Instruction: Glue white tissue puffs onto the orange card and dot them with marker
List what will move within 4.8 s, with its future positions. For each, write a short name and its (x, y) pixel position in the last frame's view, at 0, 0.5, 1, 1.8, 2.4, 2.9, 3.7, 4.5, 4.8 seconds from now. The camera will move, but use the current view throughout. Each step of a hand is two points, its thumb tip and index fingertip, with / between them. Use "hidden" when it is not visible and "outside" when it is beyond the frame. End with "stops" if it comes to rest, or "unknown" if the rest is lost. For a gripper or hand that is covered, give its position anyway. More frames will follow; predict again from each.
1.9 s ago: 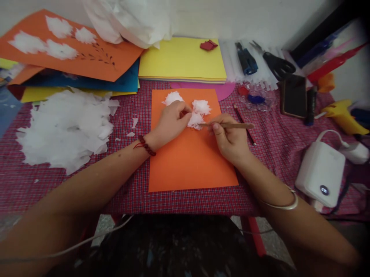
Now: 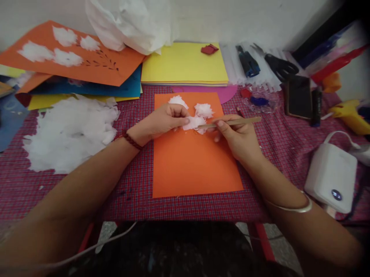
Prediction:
flat wooden stick: (228, 123) (235, 121) (230, 125) (249, 118) (237, 120) (236, 120) (234, 123) (222, 130) (221, 130)
small white tissue piece: (193, 123) (198, 128) (198, 125) hidden hidden hidden hidden hidden hidden
small white tissue piece: hidden hidden hidden hidden hidden hidden (166, 146) (157, 140) (173, 147)
left hand: (190, 123)/(187, 123) (194, 132)/(193, 132) (194, 126)/(195, 126) (190, 115)/(190, 116) (111, 122)/(112, 126) (99, 135)/(96, 139) (147, 140)/(157, 128) (154, 139)/(157, 147) (171, 144)/(169, 157)
right hand: (216, 120)/(215, 123) (222, 115)/(219, 121) (217, 120)/(215, 128) (240, 113)/(234, 120) (222, 121)/(223, 123) (220, 123)/(222, 125) (218, 120)/(219, 128) (219, 123)/(218, 128) (225, 119)/(218, 127)

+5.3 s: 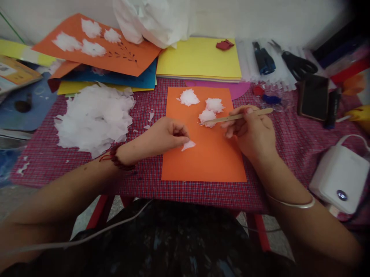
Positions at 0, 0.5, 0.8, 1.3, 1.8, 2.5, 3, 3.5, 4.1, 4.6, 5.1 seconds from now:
flat wooden stick: (238, 116) (235, 119) (235, 117) (242, 116) (243, 121) (237, 118) (238, 116) (239, 115) (245, 117) (236, 123) (232, 124)
small white tissue piece: (188, 145) (185, 132) (188, 134) (194, 130) (197, 137) (191, 121) (199, 130) (202, 127) (206, 120) (207, 118) (206, 116)
left hand: (188, 141)/(186, 145) (186, 127)/(183, 126) (191, 133)/(190, 133) (192, 132)/(197, 130) (195, 133)/(202, 128) (186, 120)/(191, 120) (195, 131)/(204, 130) (198, 126)/(202, 129) (204, 121)/(204, 123) (201, 115)/(204, 120) (198, 117)/(198, 118)
right hand: (242, 106)/(233, 115) (231, 111)/(230, 119) (232, 111)/(228, 117) (241, 108)/(235, 115) (241, 112)/(236, 121) (232, 113)/(227, 120) (232, 111)/(227, 117) (234, 108)/(227, 117) (240, 110)/(232, 119) (228, 120)/(223, 126) (225, 122)/(218, 125)

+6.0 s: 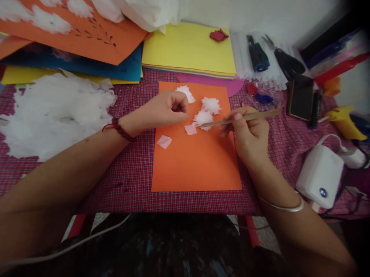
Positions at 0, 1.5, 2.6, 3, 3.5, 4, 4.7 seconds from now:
flat wooden stick: (240, 119) (249, 115) (263, 119) (252, 116) (242, 119) (244, 115) (263, 115)
small white tissue piece: (190, 129) (203, 128) (203, 122) hidden hidden hidden hidden
small white tissue piece: (164, 142) (164, 142) (164, 142) (164, 142) (174, 130) (197, 124) (202, 123)
left hand: (184, 117)/(184, 118) (199, 128)/(195, 130) (191, 127)/(194, 127) (180, 115)/(181, 117) (167, 129)/(166, 134) (192, 128)/(197, 124) (191, 124)/(198, 124)
right hand: (234, 112)/(226, 122) (246, 105)/(240, 115) (256, 112)/(242, 120) (246, 108)/(240, 116) (237, 109)/(232, 120) (241, 105)/(233, 116) (259, 104)/(247, 116)

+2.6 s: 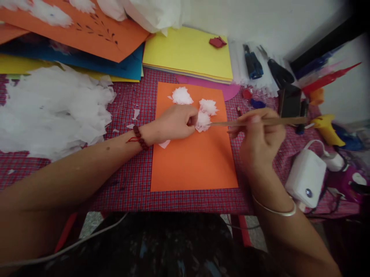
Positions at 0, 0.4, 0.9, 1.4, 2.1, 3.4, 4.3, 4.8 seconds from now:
flat wooden stick: (257, 122) (247, 119) (238, 121) (240, 118) (257, 119) (251, 117) (270, 108) (256, 105)
small white tissue piece: (164, 143) (164, 143) (173, 130) (195, 125) (200, 124) hidden hidden hidden
left hand: (189, 127)/(192, 128) (180, 115)/(180, 118) (166, 128)/(165, 133) (191, 129)/(196, 125) (190, 124)/(196, 125) (184, 97)/(188, 108) (104, 254)/(109, 259) unknown
right hand: (251, 115)/(238, 122) (242, 111)/(236, 119) (234, 112)/(228, 122) (238, 109)/(230, 119) (254, 108)/(243, 119) (258, 105)/(246, 113) (268, 96)/(258, 104) (251, 89)/(244, 99)

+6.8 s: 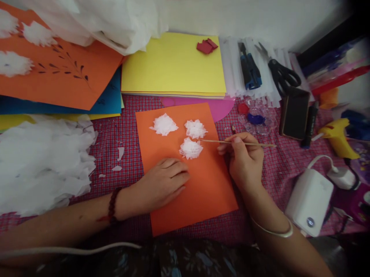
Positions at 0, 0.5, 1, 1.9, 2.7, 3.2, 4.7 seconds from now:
flat wooden stick: (237, 143) (230, 141) (234, 141) (236, 149) (234, 152) (228, 153) (235, 147)
left hand: (185, 184)/(188, 181) (185, 184)/(187, 181) (185, 184)/(188, 181) (185, 183)/(188, 180) (184, 166)/(188, 157) (186, 169)/(190, 159) (187, 183)/(188, 182)
right hand: (232, 137)/(226, 144) (222, 136)/(218, 140) (230, 135)/(225, 143) (228, 144)/(220, 150) (222, 146)/(216, 152) (212, 147)/(211, 154) (204, 149)/(206, 154)

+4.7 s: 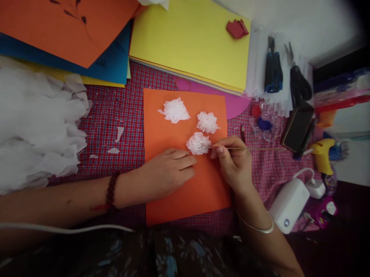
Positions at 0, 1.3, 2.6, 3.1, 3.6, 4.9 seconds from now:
flat wooden stick: (250, 148) (244, 156) (245, 159) (244, 158) (246, 141) (250, 147)
left hand: (189, 176)/(189, 175) (187, 151)/(187, 152) (184, 153)/(187, 154) (184, 152)/(189, 151) (188, 156)/(198, 142) (189, 149)/(188, 144)
right hand: (215, 146)/(215, 151) (224, 152)/(221, 153) (213, 151)/(210, 152) (212, 150)/(209, 154) (215, 140)/(214, 151) (219, 138)/(216, 144)

